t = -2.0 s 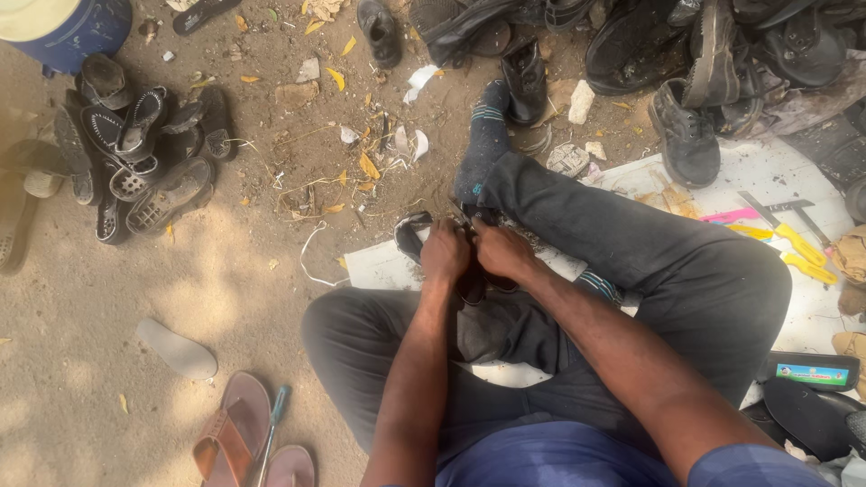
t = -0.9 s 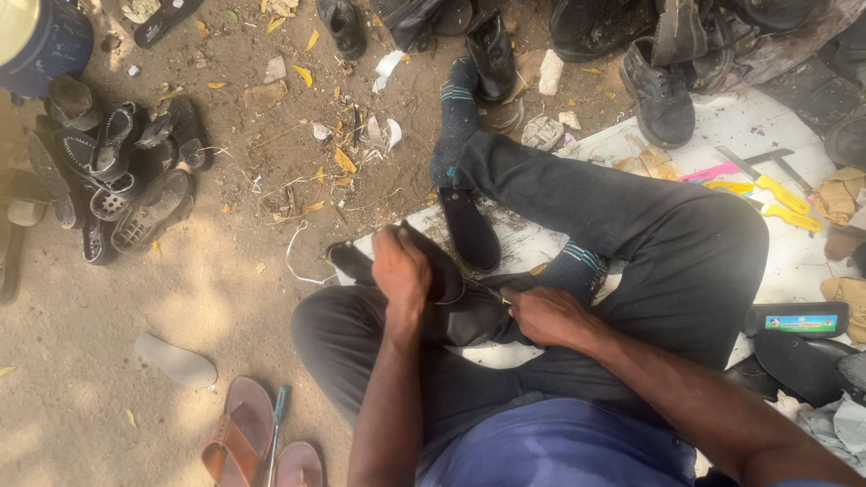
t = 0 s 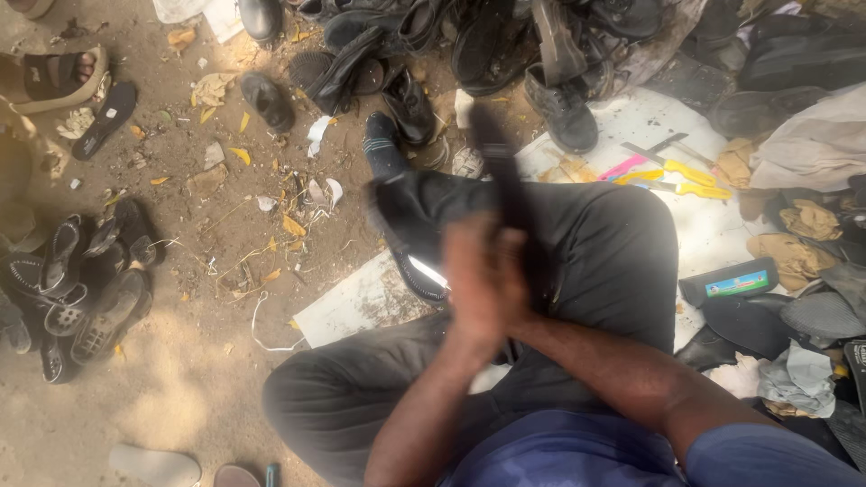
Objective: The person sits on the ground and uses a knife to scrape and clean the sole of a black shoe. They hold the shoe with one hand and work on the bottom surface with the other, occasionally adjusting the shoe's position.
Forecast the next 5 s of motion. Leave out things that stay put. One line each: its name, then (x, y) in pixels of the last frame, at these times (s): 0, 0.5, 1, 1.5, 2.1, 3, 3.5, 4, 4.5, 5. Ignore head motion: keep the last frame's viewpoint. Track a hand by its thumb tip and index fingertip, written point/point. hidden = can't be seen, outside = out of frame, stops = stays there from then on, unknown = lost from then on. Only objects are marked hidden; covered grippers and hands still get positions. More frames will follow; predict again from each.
knife with yellow handle: (436, 277) (433, 270) (430, 250) (393, 97) (354, 266) (413, 280) (411, 270) (409, 269) (416, 282) (406, 283)
black shoe with loose stitched sole: (453, 230) (410, 259) (93, 211) hidden hidden hidden hidden hidden hidden hidden
black shoe with buckle strap: hidden hidden hidden hidden (358, 220) (369, 254) stops
left hand: (511, 225)/(496, 217) (394, 259)/(395, 269) (157, 260)/(182, 236) (342, 231)/(333, 222) (323, 245)/(343, 233) (371, 279)/(375, 253) (381, 270)/(364, 249) (385, 277)/(377, 271) (379, 272)/(371, 265) (378, 271)/(364, 267)
right hand: (454, 300)/(453, 287) (442, 286)/(446, 280) (442, 274)/(440, 255) (409, 118)/(411, 100) (357, 278)/(351, 268) (426, 295)/(431, 297) (424, 283)/(429, 275) (424, 285)/(426, 269) (426, 295)/(431, 286) (415, 293)/(421, 307)

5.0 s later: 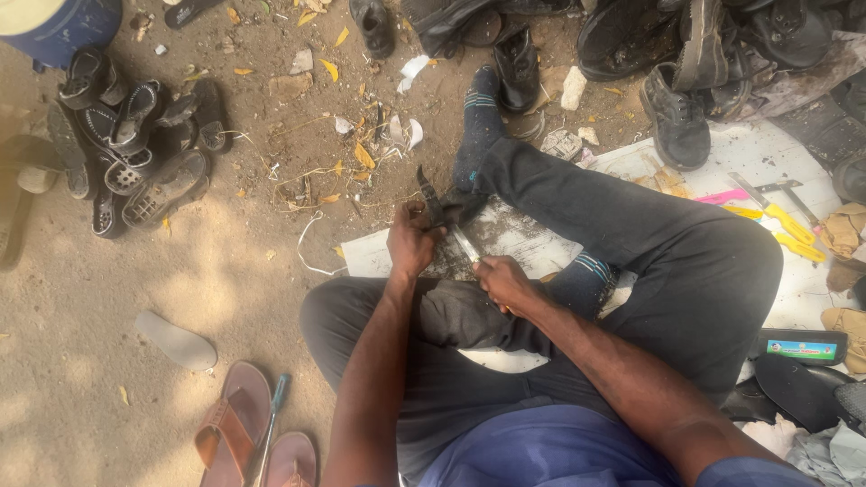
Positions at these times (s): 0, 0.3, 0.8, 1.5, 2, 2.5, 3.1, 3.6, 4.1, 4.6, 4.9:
knife with yellow handle: (471, 253) (464, 256) (459, 263) (489, 257) (485, 246) (487, 247) (505, 289) (492, 285) (496, 278) (517, 272) (494, 235)
black shoe with buckle strap: (447, 210) (448, 211) (449, 213) (464, 208) (465, 201) (466, 206) (480, 219) (494, 217) (498, 216) (464, 218) (427, 231)
left hand: (446, 232)/(432, 224) (445, 229)/(427, 213) (442, 230)/(426, 216) (482, 224)/(471, 221) (477, 229)/(471, 221) (483, 220)/(474, 226) (487, 208)/(489, 219) (479, 201)/(488, 203) (489, 251)/(488, 240) (497, 252)/(500, 242) (479, 220)/(479, 219)
right hand: (477, 265)/(480, 281) (465, 262)/(470, 279) (462, 275)/(469, 291) (491, 264)/(489, 269) (479, 245)/(479, 238) (483, 255)/(480, 257) (499, 294)/(501, 300) (480, 298)/(481, 304) (493, 284)/(488, 291) (518, 276)/(521, 283) (500, 243)/(500, 238)

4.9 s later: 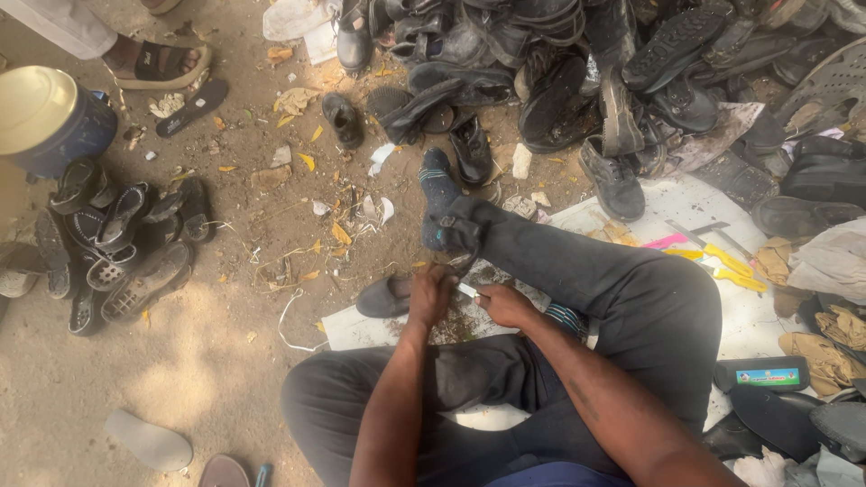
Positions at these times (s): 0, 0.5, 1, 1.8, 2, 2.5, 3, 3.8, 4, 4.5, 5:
knife with yellow handle: (470, 291) (464, 279) (465, 276) (458, 291) (452, 286) (457, 299) (464, 319) (464, 301) (467, 309) (482, 318) (477, 325)
black shoe with buckle strap: (406, 291) (414, 288) (415, 286) (419, 259) (420, 258) (424, 262) (418, 273) (427, 259) (431, 260) (452, 266) (460, 272)
left hand: (454, 277)/(454, 276) (443, 258)/(443, 264) (443, 256)/(444, 260) (418, 247)/(425, 250) (415, 247)/(420, 247) (405, 249)/(408, 247) (429, 300)/(421, 291) (444, 278)/(436, 283) (448, 279)/(444, 284) (461, 274)/(463, 280) (446, 269)/(453, 269)
right hand: (475, 298)/(475, 294) (469, 287)/(472, 294) (468, 283)/(474, 292) (464, 303)/(465, 302) (453, 293)/(455, 281) (459, 312)/(459, 300) (469, 327)/(469, 315) (471, 313)/(472, 311) (470, 317)/(474, 322) (481, 328)/(481, 331) (468, 325)/(467, 334)

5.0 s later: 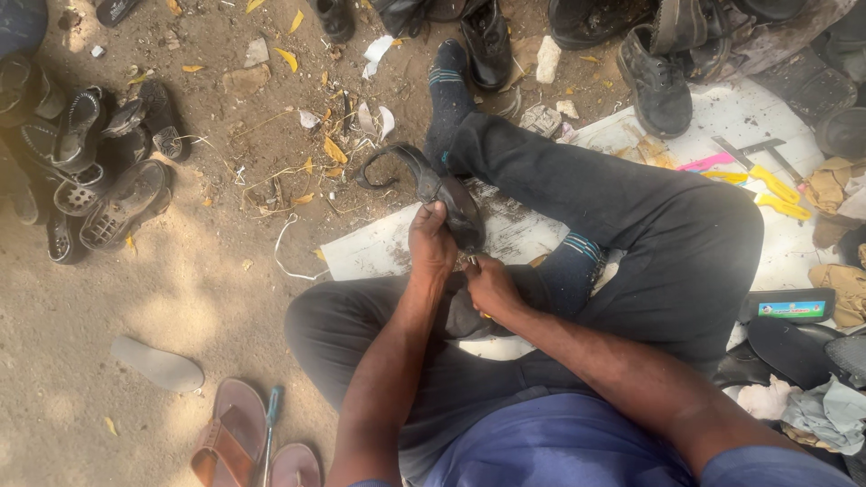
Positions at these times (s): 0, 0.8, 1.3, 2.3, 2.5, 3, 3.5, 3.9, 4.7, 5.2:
knife with yellow handle: (472, 262) (433, 217) (454, 253) (465, 250) (469, 246) (466, 221) (524, 185) outside (414, 230) (469, 226)
black shoe with buckle strap: (453, 206) (417, 218) (423, 225) (411, 221) (406, 213) (448, 194) (303, 154) hidden hidden hidden
black lace-up shoe with dusty sole: (679, 22) (679, 22) (679, 22) (679, 22) (679, 22) (679, 22) (679, 22) (679, 22) (399, 221) (406, 213)
left hand: (438, 203)/(446, 202) (420, 231)/(401, 232) (416, 237)/(399, 244) (401, 235)/(383, 236) (393, 221)/(380, 219) (483, 202)/(456, 194) (300, 179)/(309, 173) (395, 190)/(378, 180) (401, 219)/(382, 201) (404, 245)/(400, 252)
right hand: (463, 263)/(462, 271) (450, 238)/(445, 215) (478, 275)/(465, 248) (480, 264)/(469, 241) (484, 265)/(475, 242) (485, 253)/(482, 224) (520, 216)/(525, 205) (684, 14)/(700, 11) (415, 268)/(424, 253) (474, 254)/(476, 246)

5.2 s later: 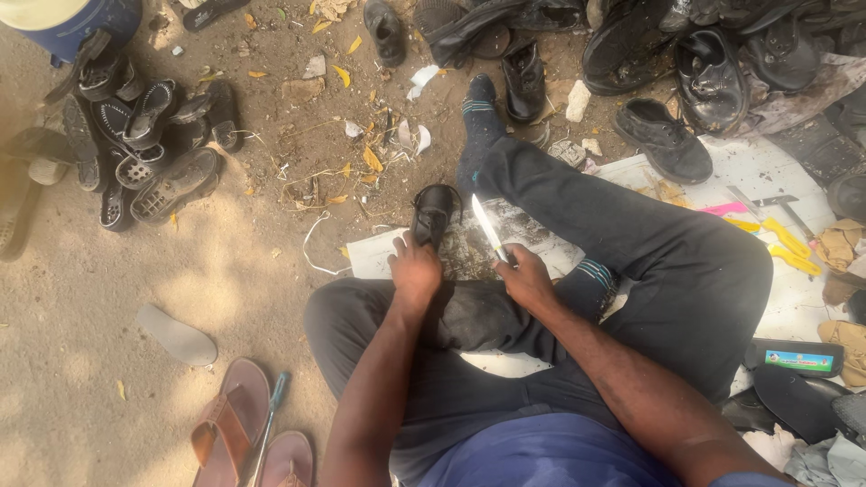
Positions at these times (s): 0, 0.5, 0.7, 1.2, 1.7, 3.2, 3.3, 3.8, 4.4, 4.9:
knife with yellow handle: (492, 237) (483, 256) (456, 238) (454, 240) (456, 249) (471, 275) (472, 274) (487, 270) (496, 257) (498, 268)
black lace-up shoe with dusty sole: (432, 223) (433, 204) (431, 205) (434, 206) (437, 211) (441, 207) (440, 210) (443, 210) stops
left hand: (429, 249)/(424, 256) (429, 233)/(426, 237) (424, 236)/(422, 237) (429, 237)/(429, 235) (431, 235)/(428, 234) (445, 229)/(444, 231) (447, 233)/(450, 237) (477, 240)/(474, 237) (478, 219)/(476, 225) (476, 221)/(476, 224)
right hand: (495, 263)/(497, 257) (488, 271)/(491, 250) (472, 260)/(474, 242) (467, 267)/(469, 252) (467, 269)/(470, 252) (467, 285)/(470, 294) (470, 284)/(473, 287) (489, 283)/(490, 294) (498, 265)/(498, 266) (498, 283)/(501, 284)

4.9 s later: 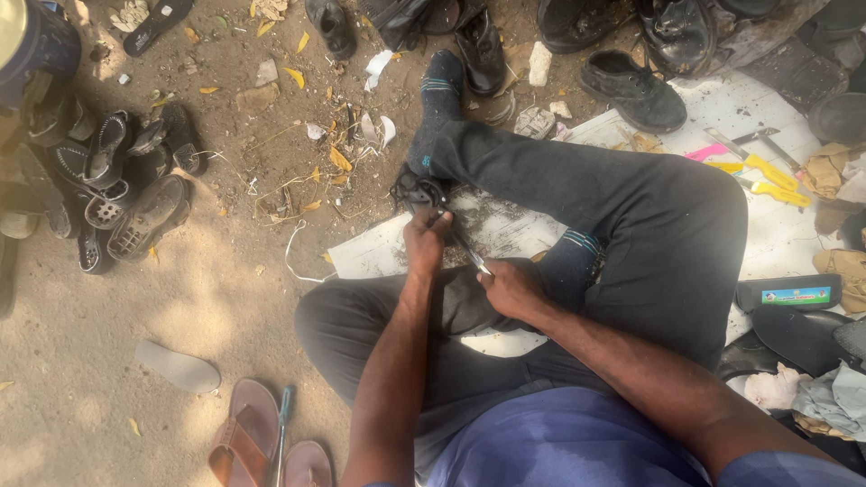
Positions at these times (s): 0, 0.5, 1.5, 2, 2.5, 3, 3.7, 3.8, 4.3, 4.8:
knife with yellow handle: (476, 260) (472, 270) (460, 262) (478, 232) (475, 212) (862, 312) (509, 257) (503, 246) (478, 221) (463, 233)
black lace-up shoe with dusty sole: (424, 200) (424, 206) (433, 206) (435, 208) (432, 215) (433, 218) (414, 200) (411, 201) stops
left hand: (447, 215)/(448, 217) (446, 213)/(448, 213) (425, 204)/(427, 200) (435, 236)/(437, 246) (443, 249)/(439, 248) (431, 238)/(440, 235) (462, 205)/(459, 199) (461, 204)/(456, 200) (452, 200)/(451, 201) (438, 195)/(438, 199)
right hand: (479, 276)/(482, 276) (472, 281)/(477, 281) (451, 274)/(451, 275) (469, 260)/(477, 256) (477, 245)/(493, 250) (831, 247)/(808, 244) (522, 282)/(521, 290) (510, 265)/(509, 275) (484, 226)/(485, 237) (465, 241)/(470, 256)

